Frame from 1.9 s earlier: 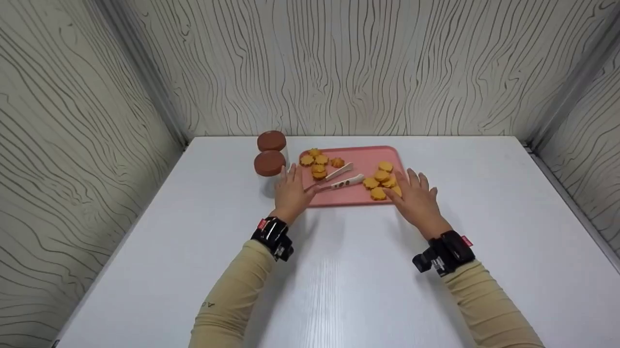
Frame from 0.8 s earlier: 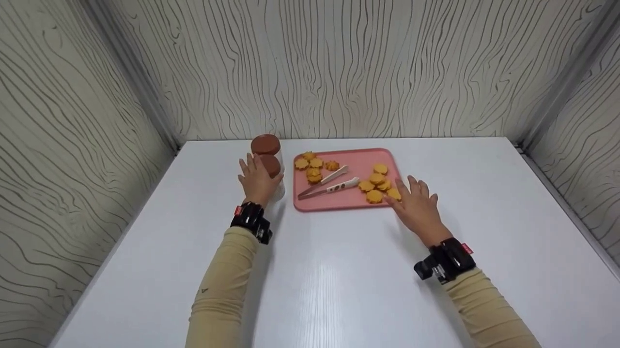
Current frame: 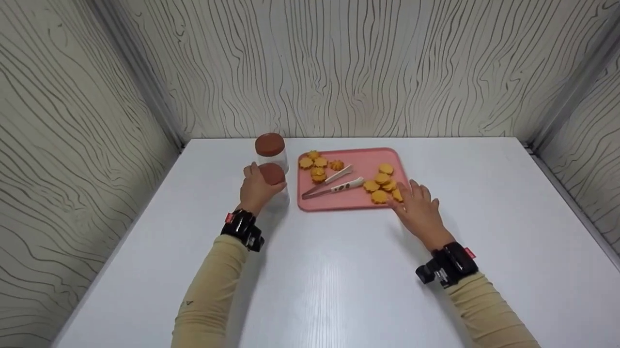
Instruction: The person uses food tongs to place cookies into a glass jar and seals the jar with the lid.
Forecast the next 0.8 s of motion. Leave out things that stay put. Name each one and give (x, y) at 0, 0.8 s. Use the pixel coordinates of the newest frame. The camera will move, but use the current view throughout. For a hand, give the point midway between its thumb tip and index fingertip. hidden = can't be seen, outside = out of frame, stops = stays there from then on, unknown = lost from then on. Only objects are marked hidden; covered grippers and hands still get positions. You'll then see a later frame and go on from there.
clear glass jar: (275, 191) (283, 206)
round brown jar lid: (269, 175) (279, 189)
left hand: (277, 182) (289, 199)

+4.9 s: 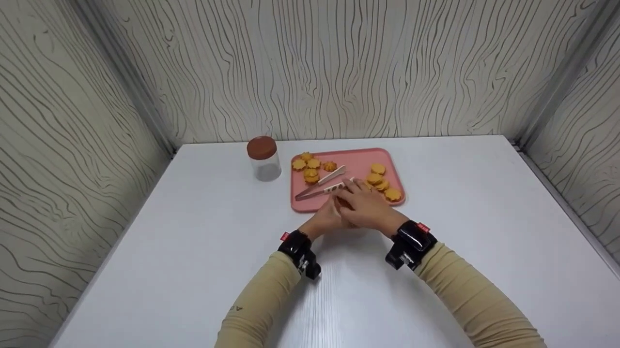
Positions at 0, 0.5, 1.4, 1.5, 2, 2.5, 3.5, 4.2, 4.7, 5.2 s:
round brown jar lid: (350, 200) (349, 199) (352, 201) (351, 201) (351, 200) (351, 201) (351, 201) (407, 191) (434, 214) (438, 216)
right hand: (344, 209) (343, 203) (344, 205) (343, 207) (342, 210) (346, 215) (345, 211) (402, 198) (428, 218) (426, 218)

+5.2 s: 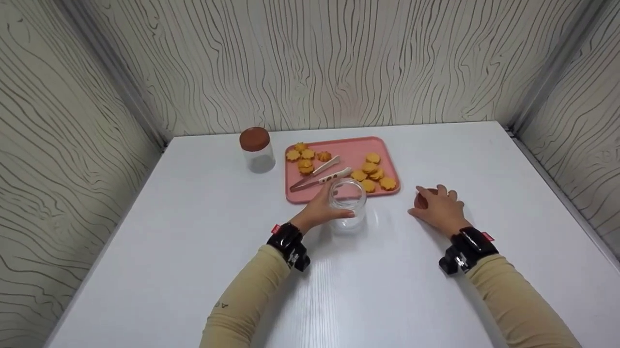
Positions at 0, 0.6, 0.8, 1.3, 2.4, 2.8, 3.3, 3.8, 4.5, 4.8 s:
white-tipped food tongs: (320, 174) (320, 174) (321, 174) (321, 175) (347, 143) (385, 156) (390, 158) (410, 163) (412, 175) (411, 188)
left hand: (356, 204) (314, 196) (310, 196) (309, 200) (332, 171) (361, 180) (366, 188) (353, 192) (357, 203) (356, 204)
right hand: (422, 206) (425, 202) (424, 201) (427, 202) (393, 170) (394, 159) (399, 160) (417, 163) (417, 179) (414, 192)

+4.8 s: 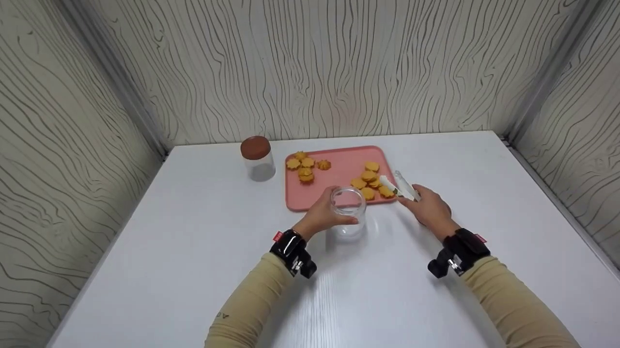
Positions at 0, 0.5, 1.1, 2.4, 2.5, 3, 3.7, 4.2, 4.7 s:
white-tipped food tongs: (410, 195) (405, 201) (404, 199) (399, 196) (398, 196) (375, 201) (393, 196) (386, 203) (384, 204)
golden flower-shaped cookie: (387, 191) (387, 191) (391, 186) (384, 179) (383, 179) (360, 185) (342, 227) stops
right hand: (412, 200) (409, 207) (411, 210) (407, 204) (405, 204) (384, 211) (399, 204) (394, 211) (390, 213)

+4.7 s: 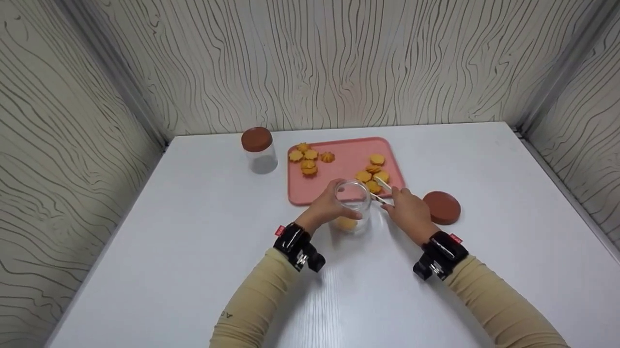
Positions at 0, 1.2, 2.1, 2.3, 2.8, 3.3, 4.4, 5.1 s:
white-tipped food tongs: (389, 198) (398, 191) (376, 198) (374, 197) (383, 194) (398, 192) stops
golden flower-shaped cookie: (374, 188) (384, 178) (360, 183) (357, 183) (358, 219) stops
right hand: (396, 208) (406, 203) (384, 209) (382, 209) (391, 204) (405, 202) (406, 202) (410, 199)

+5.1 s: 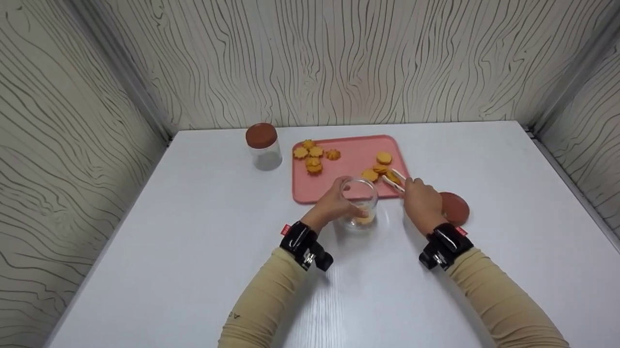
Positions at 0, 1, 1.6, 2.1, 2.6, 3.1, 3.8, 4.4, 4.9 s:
white-tipped food tongs: (404, 188) (414, 187) (416, 188) (414, 189) (412, 189) (409, 190) (394, 191) (383, 194) (395, 189)
golden flower-shaped cookie: (392, 177) (401, 172) (402, 173) (400, 173) (398, 173) (394, 173) (378, 174) (361, 189) (352, 218)
right hand: (416, 199) (423, 197) (424, 199) (423, 199) (422, 200) (418, 200) (405, 204) (393, 205) (403, 202)

